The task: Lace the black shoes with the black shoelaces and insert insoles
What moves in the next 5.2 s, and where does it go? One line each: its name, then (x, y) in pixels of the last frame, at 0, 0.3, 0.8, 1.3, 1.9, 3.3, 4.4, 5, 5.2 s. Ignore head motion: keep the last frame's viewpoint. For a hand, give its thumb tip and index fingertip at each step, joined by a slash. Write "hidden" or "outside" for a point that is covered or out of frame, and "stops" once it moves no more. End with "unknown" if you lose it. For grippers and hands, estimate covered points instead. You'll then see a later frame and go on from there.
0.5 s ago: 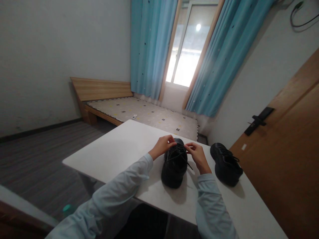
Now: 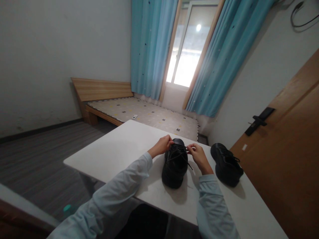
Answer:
left hand: (172, 142)/(171, 144) (171, 142)/(170, 145) (178, 143)/(177, 142) (176, 144)/(176, 145) (180, 147)/(177, 147) (170, 144)/(168, 145) (178, 147)/(176, 146) (178, 144)/(176, 143) (180, 149)/(179, 147)
right hand: (185, 145)/(188, 148) (185, 147)/(188, 150) (185, 144)/(187, 147) (184, 145)/(186, 149) (185, 145)/(186, 147) (187, 151)/(191, 154) (183, 147)/(185, 150) (187, 146)/(189, 150) (181, 145)/(185, 150)

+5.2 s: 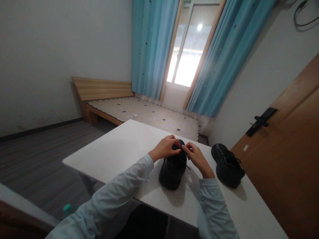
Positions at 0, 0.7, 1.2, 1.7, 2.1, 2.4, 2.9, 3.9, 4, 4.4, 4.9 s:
black shoelace: (181, 149) (182, 150) (179, 152) (178, 152) (177, 151) (175, 150) (173, 148) (184, 147) (183, 147) stops
left hand: (181, 150)/(180, 148) (183, 141)/(178, 144) (177, 144)/(171, 145) (174, 146)/(169, 147) (177, 145)/(170, 146) (177, 144)/(171, 146) (177, 143)/(172, 144) (181, 144)/(180, 141) (182, 147)/(180, 143) (182, 143)/(181, 143) (181, 144)/(182, 144)
right hand: (182, 145)/(185, 150) (189, 141)/(187, 147) (187, 144)/(190, 151) (185, 148)/(190, 155) (180, 150)/(186, 148) (175, 156)/(176, 148) (172, 155)/(171, 152) (187, 141)/(183, 144) (185, 142)/(182, 144) (187, 141)/(186, 138) (180, 144)/(182, 144)

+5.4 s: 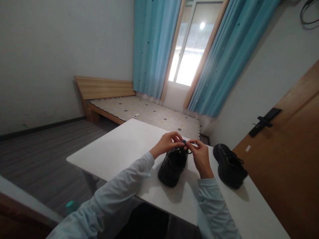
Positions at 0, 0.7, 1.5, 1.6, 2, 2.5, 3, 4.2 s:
left hand: (185, 145)/(182, 141) (184, 150)/(183, 146) (183, 147)/(183, 143) (183, 147)/(182, 143) (180, 134)/(176, 136) (174, 128)/(171, 131) (170, 125)/(165, 128) (180, 148)/(178, 146)
right hand: (186, 142)/(188, 142) (185, 143)/(187, 143) (188, 142)/(189, 144) (188, 142)/(189, 144) (193, 141)/(194, 145) (200, 140)/(200, 144) (201, 143)/(203, 146) (194, 142)/(199, 140)

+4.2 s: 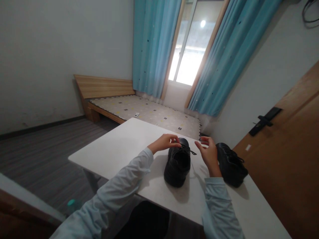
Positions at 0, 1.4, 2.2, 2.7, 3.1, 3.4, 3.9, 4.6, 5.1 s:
left hand: (181, 147)/(179, 144) (175, 145)/(177, 149) (182, 145)/(181, 145) (183, 147)/(183, 147) (182, 147)/(182, 148) (183, 147)/(182, 148) (184, 146)/(183, 148) (177, 145)/(177, 147) (175, 147)/(175, 149)
right hand: (195, 141)/(200, 139) (187, 149)/(182, 147) (186, 148)/(182, 146) (184, 148)/(181, 145) (184, 148)/(181, 146) (184, 148)/(183, 146) (185, 147)/(187, 149) (189, 149)/(191, 152) (189, 150)/(192, 155)

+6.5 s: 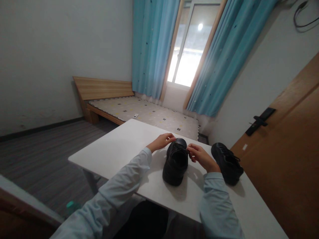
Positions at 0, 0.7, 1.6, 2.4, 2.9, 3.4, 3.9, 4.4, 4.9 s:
black shoe: (175, 163) (175, 160) (196, 151) (204, 154) (208, 154) (208, 154) (208, 154) (208, 154) (207, 152)
black shoelace: (180, 148) (206, 140) stops
left hand: (176, 139)/(174, 141) (170, 145)/(170, 144) (168, 146)/(170, 143) (167, 147)/(169, 145) (170, 146)/(171, 145) (178, 151)/(177, 152) (179, 155)/(178, 154) (178, 155)/(178, 155) (176, 151)/(178, 152)
right hand: (187, 147)/(188, 151) (168, 174)/(171, 167) (197, 157)/(197, 154) (203, 162)/(206, 152) (173, 157)/(169, 157) (177, 152)/(179, 149) (178, 153)/(181, 150) (179, 153)/(183, 151) (207, 157)/(210, 154)

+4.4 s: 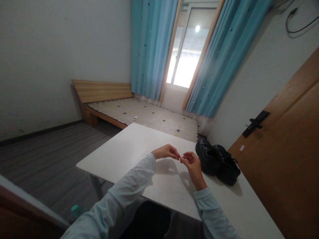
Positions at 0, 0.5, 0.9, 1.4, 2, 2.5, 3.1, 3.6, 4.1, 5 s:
black shoe: (207, 157) (206, 155) (207, 156) (195, 149) (177, 158) (176, 161) stops
black shoelace: (207, 147) (207, 147) (207, 147) (207, 147) (207, 147) (182, 147) (182, 148) (180, 146) (187, 148) (179, 147)
left hand: (180, 160)/(180, 159) (178, 155)/(179, 156) (174, 152)/(175, 153) (169, 143)/(170, 144) (173, 145)/(175, 142) (176, 152)/(180, 146) (176, 152)/(180, 146) (176, 153)/(179, 145) (175, 153)/(178, 145) (171, 143)/(172, 144)
right hand: (180, 158)/(184, 155) (206, 160)/(209, 157) (207, 158)/(210, 156) (191, 153)/(193, 153) (171, 165)/(173, 168) (187, 150)/(185, 150) (184, 149)/(184, 149) (184, 148)/(183, 149) (207, 142)/(206, 145) (180, 151)/(180, 148)

